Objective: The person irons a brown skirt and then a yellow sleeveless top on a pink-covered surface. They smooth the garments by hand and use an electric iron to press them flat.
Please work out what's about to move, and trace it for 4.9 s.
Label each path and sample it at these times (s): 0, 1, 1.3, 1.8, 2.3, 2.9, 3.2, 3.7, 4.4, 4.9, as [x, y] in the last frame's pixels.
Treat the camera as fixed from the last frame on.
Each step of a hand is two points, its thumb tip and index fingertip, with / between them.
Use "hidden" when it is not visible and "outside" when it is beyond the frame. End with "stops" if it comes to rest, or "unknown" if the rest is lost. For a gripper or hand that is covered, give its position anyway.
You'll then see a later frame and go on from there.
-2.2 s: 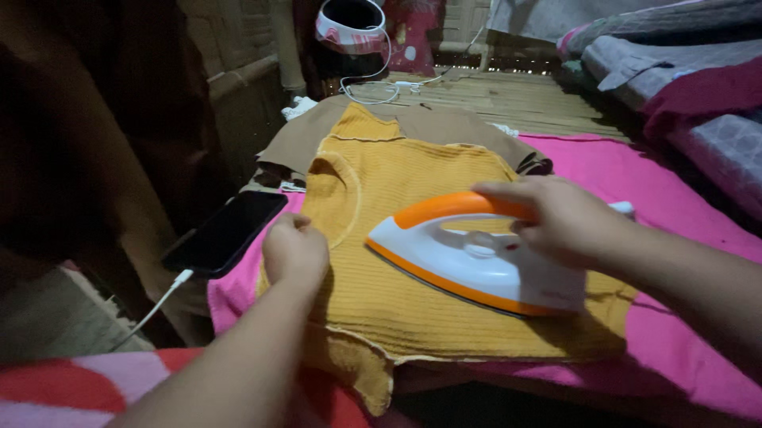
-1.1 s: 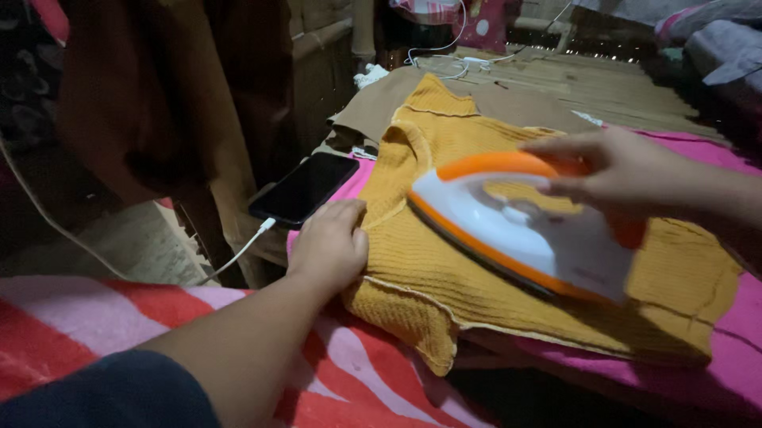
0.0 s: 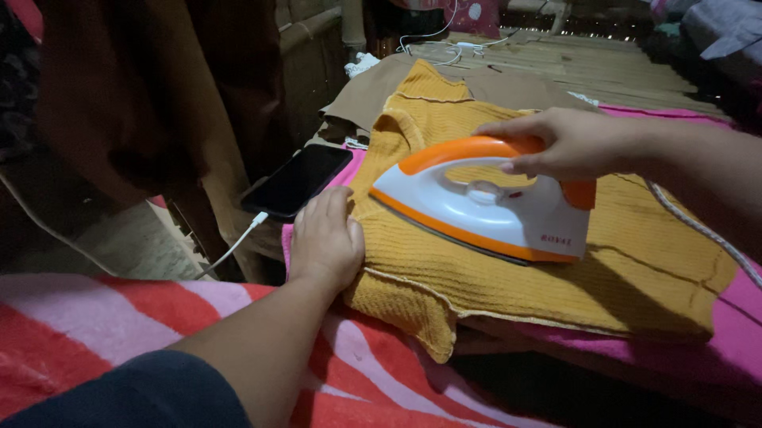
orange and white electric iron: [491, 202] [468, 201] [480, 196] [473, 193] [462, 194] [475, 188] [471, 201] [487, 212] [527, 227] [556, 229]
left hand: [350, 220]/[347, 193] [347, 224]/[344, 205] [353, 223]/[350, 204] [348, 221]/[343, 195] [343, 222]/[329, 179] [344, 223]/[332, 184] [342, 222]/[333, 184] [339, 222]/[334, 186] [340, 219]/[336, 188] [344, 220]/[342, 191]
right hand: [504, 170]/[478, 133] [489, 169]/[462, 131] [491, 159]/[474, 120] [490, 159]/[470, 125] [470, 163]/[444, 123] [495, 154]/[476, 118] [491, 174]/[452, 135] [521, 184]/[474, 148] [554, 207]/[517, 167] [596, 208]/[561, 173]

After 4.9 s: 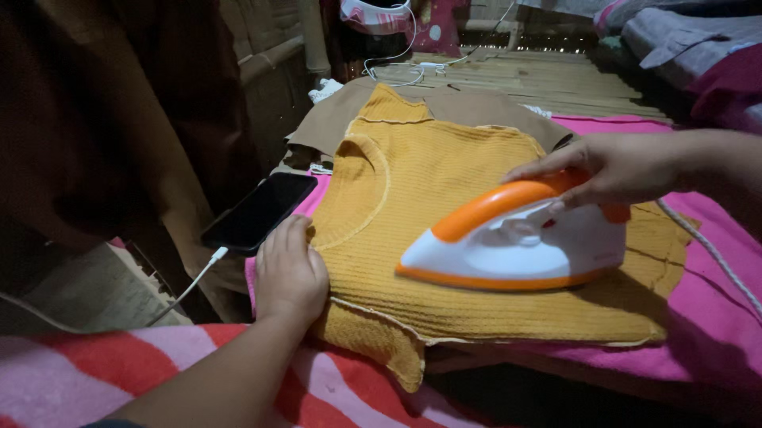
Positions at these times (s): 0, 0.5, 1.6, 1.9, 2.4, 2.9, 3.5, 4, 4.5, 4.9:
orange and white electric iron: [519, 239] [525, 223] [541, 226] [548, 236] [486, 216] [532, 241] [522, 238] [483, 216] [580, 215] [520, 219]
left hand: [310, 247]/[306, 218] [330, 244]/[328, 216] [390, 230]/[380, 222] [388, 229]/[369, 215] [385, 229]/[367, 215] [386, 232]/[368, 220] [387, 230]/[368, 217] [391, 231]/[356, 204] [391, 232]/[361, 209] [391, 232]/[363, 212]
right hand: [553, 217]/[519, 184] [544, 197]/[514, 159] [585, 201]/[540, 159] [570, 216]/[544, 162] [511, 188]/[492, 155] [546, 212]/[534, 173] [536, 211]/[519, 168] [503, 186]/[481, 147] [629, 192]/[586, 157] [552, 198]/[524, 158]

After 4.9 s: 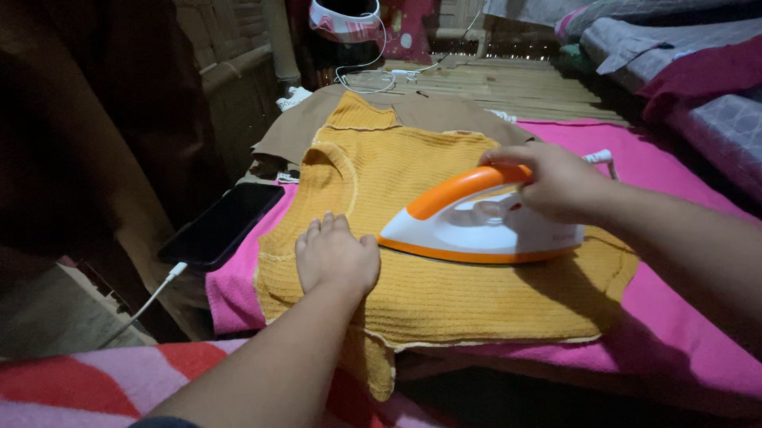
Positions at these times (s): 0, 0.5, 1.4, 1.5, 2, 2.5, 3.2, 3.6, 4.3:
orange and white electric iron: [488, 220] [571, 210] [577, 206] [607, 206] [616, 208] [612, 226] [651, 236] [636, 223] [622, 210]
left hand: [364, 237]/[335, 217] [361, 235]/[335, 217] [361, 232]/[334, 214] [361, 231]/[334, 215] [360, 234]/[332, 213] [505, 219]/[488, 195] [530, 224]/[513, 196] stops
right hand: [517, 198]/[489, 161] [621, 182]/[579, 153] [610, 192]/[589, 153] [628, 198]/[622, 154] [640, 180]/[635, 146] [634, 211]/[634, 161] [672, 210]/[671, 166] [651, 199]/[656, 157] [630, 194]/[640, 148]

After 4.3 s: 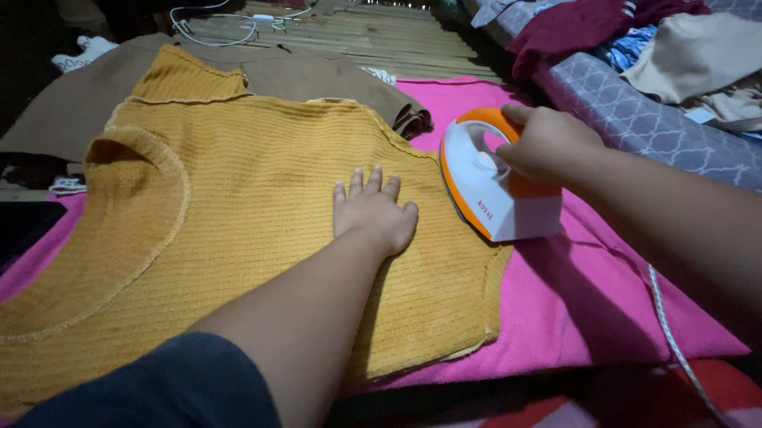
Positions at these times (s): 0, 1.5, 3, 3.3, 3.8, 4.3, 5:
orange and white electric iron: [498, 176] [485, 181] [500, 218] [521, 189] [519, 173] [464, 179] [465, 177]
left hand: [410, 203]/[392, 172] [380, 199]/[365, 163] [385, 209]/[361, 178] stops
right hand: [503, 160]/[509, 109] [501, 149]/[505, 96] [514, 191]/[514, 138] [528, 166]/[538, 118] [526, 151]/[534, 99] [469, 161]/[469, 110] [472, 159]/[472, 106]

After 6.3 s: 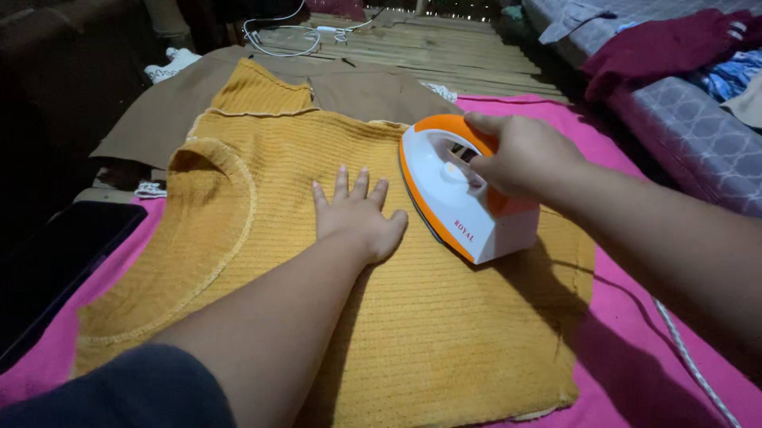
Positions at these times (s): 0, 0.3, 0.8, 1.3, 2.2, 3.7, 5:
orange and white electric iron: [463, 188] [505, 246] [472, 195] [491, 247] [410, 185] [325, 172] [370, 227]
left hand: [401, 214]/[380, 179] [399, 214]/[380, 179] [395, 213]/[376, 178] [360, 206]/[336, 167] [343, 207]/[286, 167] [248, 191]/[213, 161] [229, 177]/[204, 165]
right hand: [473, 168]/[471, 114] [520, 228]/[514, 161] [480, 180]/[483, 124] [497, 226]/[498, 165] [421, 164]/[421, 115] [334, 151]/[328, 99] [378, 213]/[361, 152]

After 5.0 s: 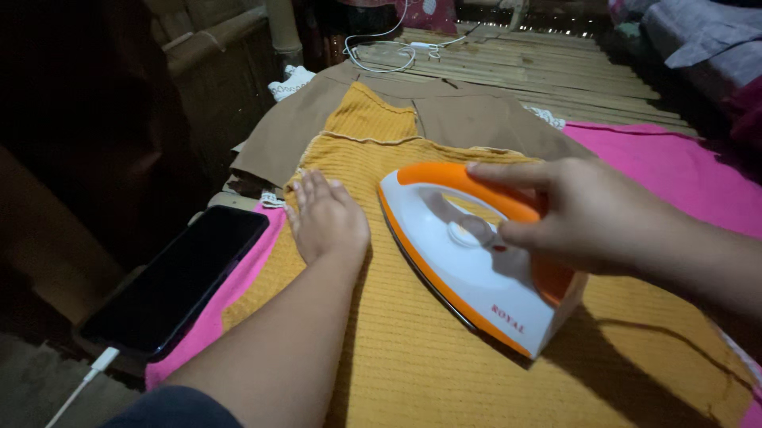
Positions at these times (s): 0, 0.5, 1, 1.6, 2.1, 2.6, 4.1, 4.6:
orange and white electric iron: [479, 250] [379, 190] [516, 265] [482, 232] [569, 299] [608, 297] [593, 281] [528, 270]
left hand: [335, 183]/[312, 170] [316, 169]/[273, 167] [346, 185]/[308, 170] [395, 202]/[384, 161] [403, 224]/[387, 187] [383, 263]/[375, 228] [369, 258]/[367, 245] [367, 248]/[364, 234]
right hand: [492, 238]/[476, 172] [394, 182]/[370, 126] [543, 255]/[527, 185] [485, 224]/[482, 159] [617, 292]/[566, 212] [651, 284]/[618, 212] [663, 263]/[646, 203] [550, 261]/[583, 182]

